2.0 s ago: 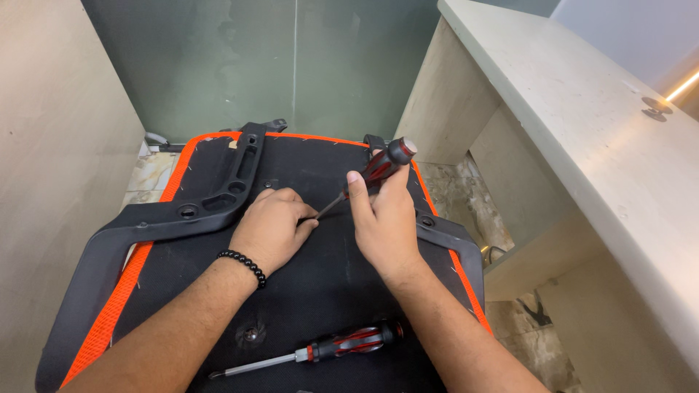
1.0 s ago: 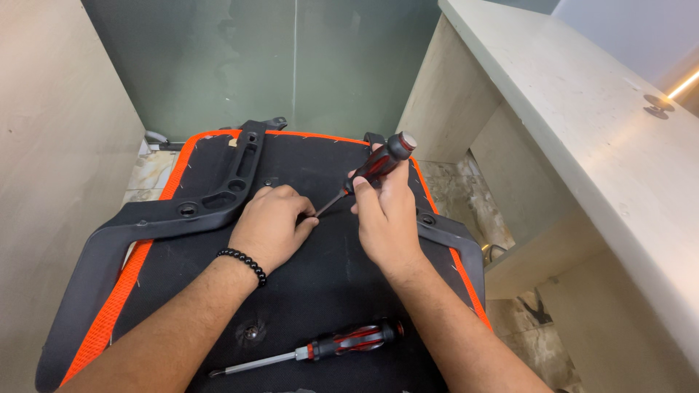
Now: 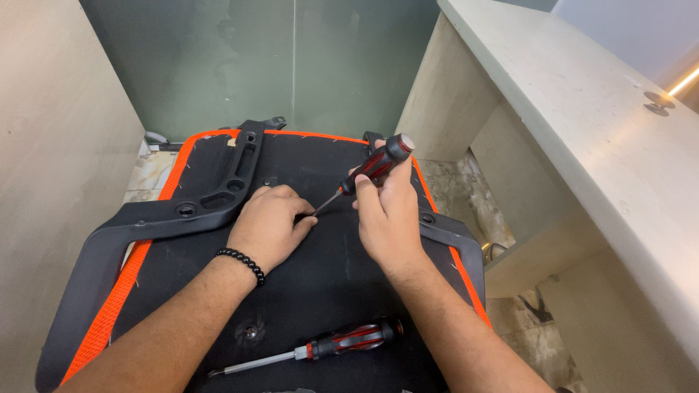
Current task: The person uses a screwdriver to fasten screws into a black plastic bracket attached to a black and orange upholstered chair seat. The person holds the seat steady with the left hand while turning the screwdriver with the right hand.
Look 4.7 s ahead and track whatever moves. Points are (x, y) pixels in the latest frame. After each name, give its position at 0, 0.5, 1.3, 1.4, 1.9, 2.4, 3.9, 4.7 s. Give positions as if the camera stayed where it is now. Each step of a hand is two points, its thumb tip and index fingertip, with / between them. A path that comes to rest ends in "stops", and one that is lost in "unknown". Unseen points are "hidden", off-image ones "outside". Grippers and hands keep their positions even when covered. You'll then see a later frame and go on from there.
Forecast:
right hand: (362, 173)/(380, 141) (361, 175)/(380, 141) (354, 174)/(384, 151) (359, 176)/(381, 143) (355, 179)/(374, 141) (349, 185)/(379, 156) (355, 182)/(378, 149) (348, 177)/(375, 154)

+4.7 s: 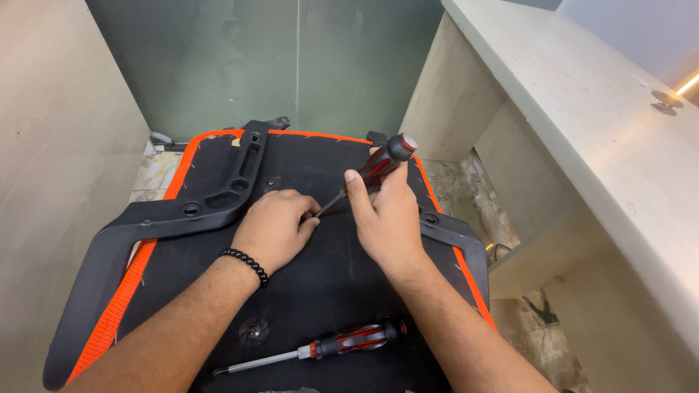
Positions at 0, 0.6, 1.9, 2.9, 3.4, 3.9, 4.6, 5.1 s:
right hand: (352, 177)/(378, 153) (358, 176)/(381, 134) (357, 178)/(379, 141) (363, 178)/(378, 135) (366, 181)/(376, 138) (361, 183)/(375, 143) (351, 175)/(380, 151) (356, 179)/(385, 151)

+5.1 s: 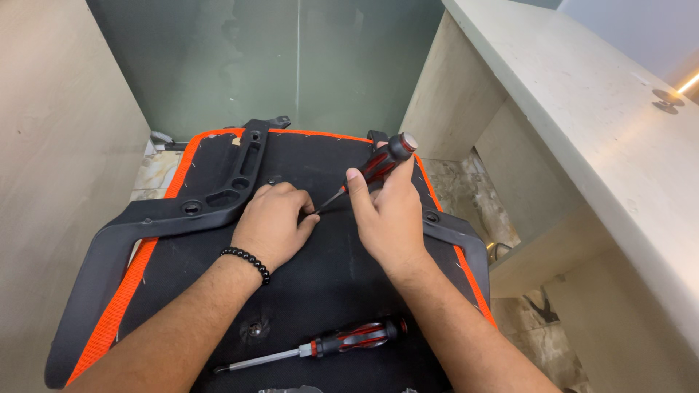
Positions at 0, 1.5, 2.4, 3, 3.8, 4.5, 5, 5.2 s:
right hand: (356, 178)/(386, 150) (366, 175)/(385, 145) (355, 172)/(384, 146) (358, 172)/(386, 147) (351, 171)/(374, 157) (359, 166)/(376, 151) stops

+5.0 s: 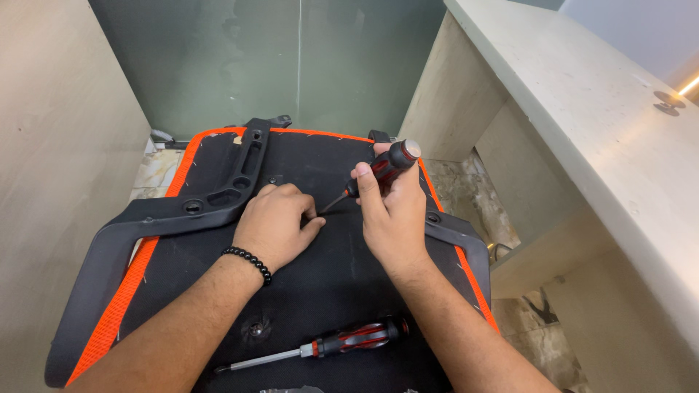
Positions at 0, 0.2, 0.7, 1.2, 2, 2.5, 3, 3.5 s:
right hand: (361, 166)/(379, 152) (364, 164)/(379, 149) (359, 172)/(382, 149) (354, 175)/(380, 152) stops

